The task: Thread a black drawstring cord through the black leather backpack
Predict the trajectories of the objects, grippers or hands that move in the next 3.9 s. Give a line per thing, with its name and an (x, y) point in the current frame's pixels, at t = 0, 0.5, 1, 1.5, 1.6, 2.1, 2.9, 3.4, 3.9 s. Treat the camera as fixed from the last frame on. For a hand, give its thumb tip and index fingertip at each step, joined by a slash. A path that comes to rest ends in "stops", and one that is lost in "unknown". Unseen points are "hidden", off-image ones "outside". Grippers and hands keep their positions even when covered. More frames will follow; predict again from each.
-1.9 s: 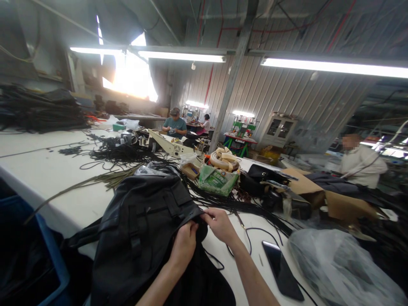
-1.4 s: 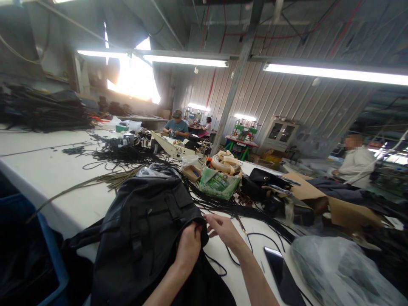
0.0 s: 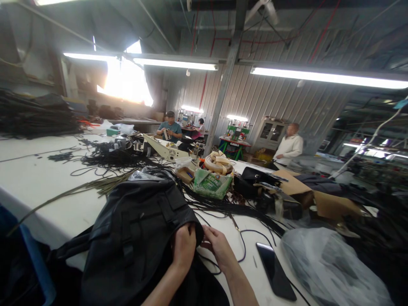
black drawstring cord: (209, 261) (207, 258) (206, 258) (221, 218) (224, 219) (238, 219) (214, 237) (199, 238) (200, 242)
left hand: (192, 224)/(196, 228) (196, 226)/(200, 231) (196, 227)/(199, 231) (193, 227)/(193, 229) (195, 230)/(194, 231) (186, 239)/(198, 241) (196, 241)/(199, 236) (201, 249)/(198, 238) (199, 239)/(200, 240)
right hand: (203, 226)/(199, 230) (205, 226)/(201, 233) (202, 227)/(200, 231) (256, 200)/(254, 206) (264, 198)/(262, 203) (283, 191)/(286, 193) (211, 219)/(206, 222) (200, 228)/(198, 232) (203, 236)/(190, 235)

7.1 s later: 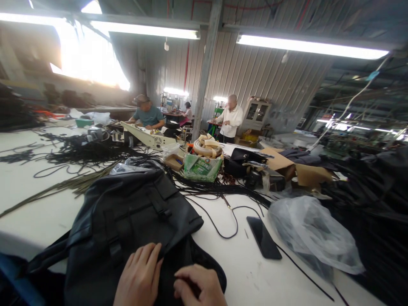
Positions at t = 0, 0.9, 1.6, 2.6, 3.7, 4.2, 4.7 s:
black drawstring cord: hidden hidden (168, 244) (171, 210) (165, 230) (162, 217) (159, 222)
left hand: (159, 259)/(162, 247) (155, 249)/(164, 245) (169, 228)/(171, 230) (172, 203)/(169, 199) (161, 222)/(158, 228) (163, 223)/(161, 232) (156, 226)/(160, 223)
right hand: (174, 282)/(172, 281) (175, 246)/(172, 256) (175, 243)/(169, 250) (182, 214)/(177, 204) (168, 212)/(163, 214) (162, 214)/(157, 215) (163, 217)/(158, 217)

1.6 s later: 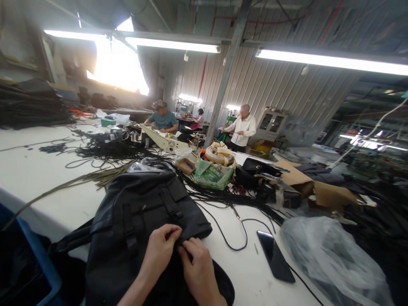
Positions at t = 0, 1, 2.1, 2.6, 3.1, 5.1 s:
black leather backpack: (144, 233) (157, 231) (157, 231) (157, 231) (157, 231) (154, 236)
black drawstring cord: (179, 246) (187, 211) (177, 230) (176, 218) (174, 222) (171, 217)
left hand: (181, 229)/(182, 232) (190, 205)/(186, 201) (174, 223)/(171, 228) (176, 223)/(174, 232) (171, 225)/(174, 223) (175, 207)/(178, 214)
right hand: (185, 245)/(179, 251) (197, 217)/(191, 207) (182, 214)/(176, 215) (178, 215)/(172, 215) (178, 217)/(172, 217) (198, 221)/(200, 221)

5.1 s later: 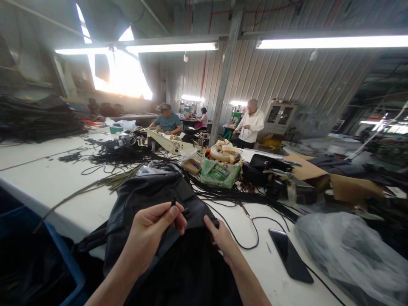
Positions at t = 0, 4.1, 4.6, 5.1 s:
black leather backpack: (163, 236) (173, 228) stops
black drawstring cord: (175, 217) hidden hidden (179, 232)
right hand: (205, 220)/(208, 220) (160, 174)/(162, 172) (159, 164)/(162, 164) (180, 206)/(175, 203)

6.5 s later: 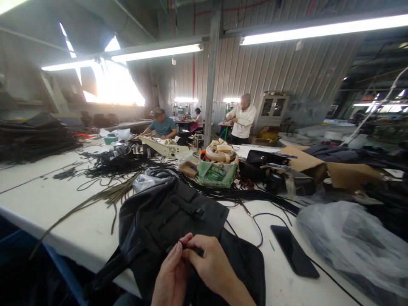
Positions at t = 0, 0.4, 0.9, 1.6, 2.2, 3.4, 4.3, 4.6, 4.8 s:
black drawstring cord: (187, 252) (186, 250) (203, 242) (201, 238) (200, 245) (194, 255) (200, 246) stops
left hand: (182, 244)/(187, 239) (181, 245)/(188, 240) (182, 249)/(184, 237) (188, 254)/(188, 246) (188, 254)/(190, 242) (191, 258)/(198, 261) (189, 252)/(197, 251) (193, 256)/(199, 255) (192, 256)/(199, 255)
right hand: (183, 250)/(180, 254) (184, 253)/(184, 265) (198, 229)/(195, 235) (198, 238)/(194, 239) (197, 244)/(193, 248) (193, 259)/(187, 261) (198, 248)/(192, 245) (197, 251)/(190, 252) (198, 249)/(191, 252)

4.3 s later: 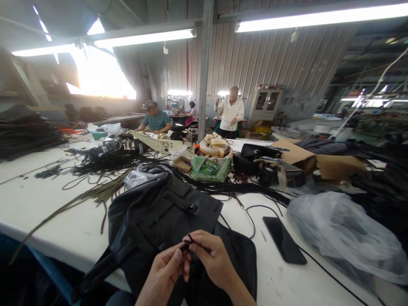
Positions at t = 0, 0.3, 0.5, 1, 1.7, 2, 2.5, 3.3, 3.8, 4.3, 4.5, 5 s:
black drawstring cord: (193, 242) (193, 246) (192, 245) (191, 246) (188, 241) (187, 247) (191, 240) (198, 232) (198, 237) stops
small black cord lock: (184, 248) (184, 251) (184, 251) (183, 250) (180, 245) (178, 245) (177, 237) (179, 232) (184, 231) stops
left hand: (182, 249)/(190, 247) (185, 253)/(192, 251) (184, 254)/(192, 251) (184, 252)/(191, 251) (179, 250)/(184, 245) (178, 250)/(184, 243) (178, 243)/(180, 239) (177, 236)/(181, 229) (185, 236)/(185, 229) (187, 237)/(186, 229) stops
right hand: (191, 245)/(185, 242) (189, 248)/(182, 250) (190, 246)/(183, 249) (187, 247)/(181, 249) (191, 242)/(185, 252) (189, 246)/(183, 257) (190, 241)/(185, 242) (197, 234)/(192, 232) (195, 236)/(191, 241) (195, 235)/(189, 237) (193, 235)/(188, 237) (193, 236)/(191, 241)

